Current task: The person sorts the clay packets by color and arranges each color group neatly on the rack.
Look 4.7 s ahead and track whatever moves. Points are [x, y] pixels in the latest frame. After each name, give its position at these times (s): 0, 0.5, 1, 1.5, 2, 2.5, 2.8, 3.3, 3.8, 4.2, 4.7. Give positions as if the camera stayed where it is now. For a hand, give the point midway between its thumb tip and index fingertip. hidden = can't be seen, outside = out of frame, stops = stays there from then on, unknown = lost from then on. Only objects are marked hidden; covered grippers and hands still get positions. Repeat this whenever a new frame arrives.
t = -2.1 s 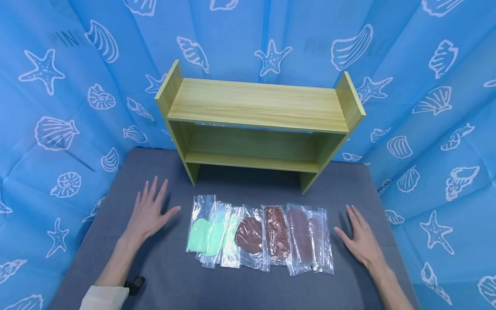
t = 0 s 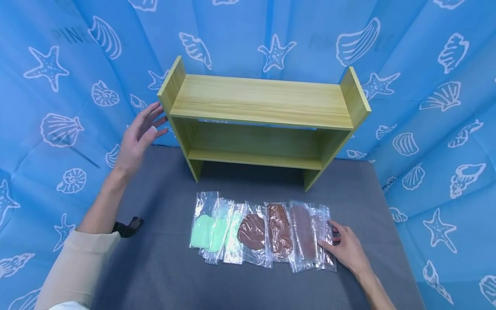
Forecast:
brown clay packet in clear bag: [322, 237] [321, 236] [322, 237] [326, 236] [325, 231] [318, 220] [315, 216] [309, 206] [308, 191] [303, 178] [289, 153]
left hand: [162, 115] [164, 94] [168, 83] [172, 77] stops
right hand: [329, 232] [327, 232] [328, 230] [333, 230] [333, 225] [329, 217] [326, 214] [322, 207] [322, 192] [319, 176] [304, 152]

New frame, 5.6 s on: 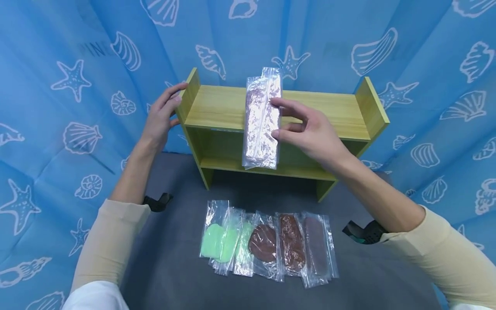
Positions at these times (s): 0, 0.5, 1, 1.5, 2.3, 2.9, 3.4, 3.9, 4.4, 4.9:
brown clay packet in clear bag: [262, 119] [239, 103] [226, 98] [214, 97] [205, 102] stops
right hand: [277, 116] [253, 102] [238, 97] [225, 93] [217, 98] [221, 97] [235, 100] [258, 109] [276, 131] [299, 153]

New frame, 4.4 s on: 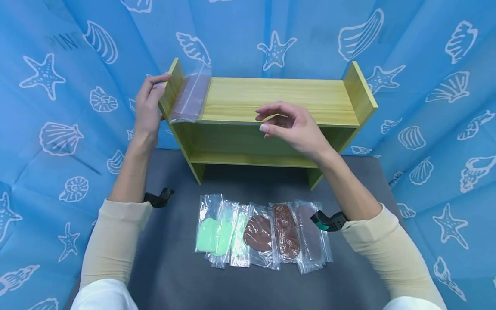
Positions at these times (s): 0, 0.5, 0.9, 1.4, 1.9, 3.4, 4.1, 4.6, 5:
right hand: [265, 121] [289, 143] [316, 154] [327, 177] [330, 193] [331, 222] [328, 226] [320, 226] [316, 226]

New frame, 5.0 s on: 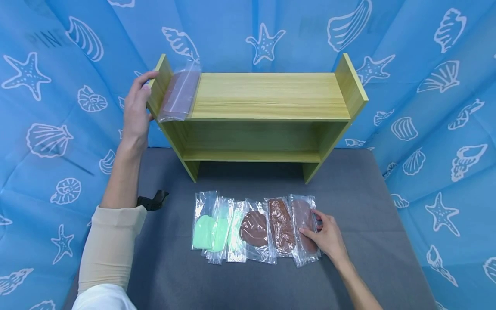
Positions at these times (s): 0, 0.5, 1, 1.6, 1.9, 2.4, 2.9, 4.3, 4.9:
brown clay packet in clear bag: [305, 226] [304, 226] [305, 225] [306, 221] [307, 218] [305, 213] [304, 206] [320, 181] [330, 162]
right hand: [312, 220] [311, 218] [311, 219] [316, 211] [316, 210] [317, 205] [320, 199] [340, 176] [353, 154]

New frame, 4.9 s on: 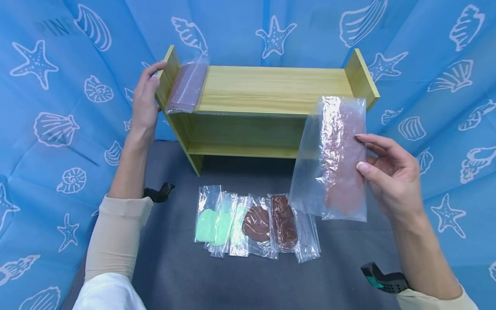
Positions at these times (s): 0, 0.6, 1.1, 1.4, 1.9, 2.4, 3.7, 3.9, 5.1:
brown clay packet in clear bag: [340, 158] [338, 135] [314, 110] [301, 100] [278, 88] [259, 82] [225, 80] [220, 81] [218, 85]
right hand: [363, 151] [362, 129] [336, 101] [321, 89] [294, 79] [273, 73] [235, 68] [232, 68] [234, 72]

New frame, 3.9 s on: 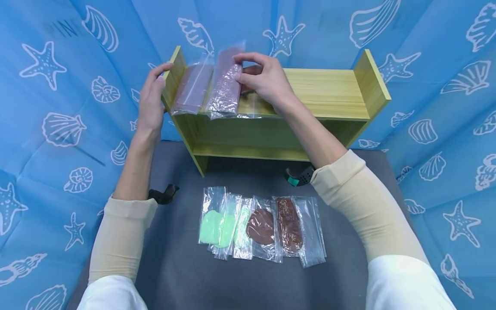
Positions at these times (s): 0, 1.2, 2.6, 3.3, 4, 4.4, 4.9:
right hand: [238, 69] [241, 73] [289, 84] [312, 121] [333, 154] [334, 173] [325, 191]

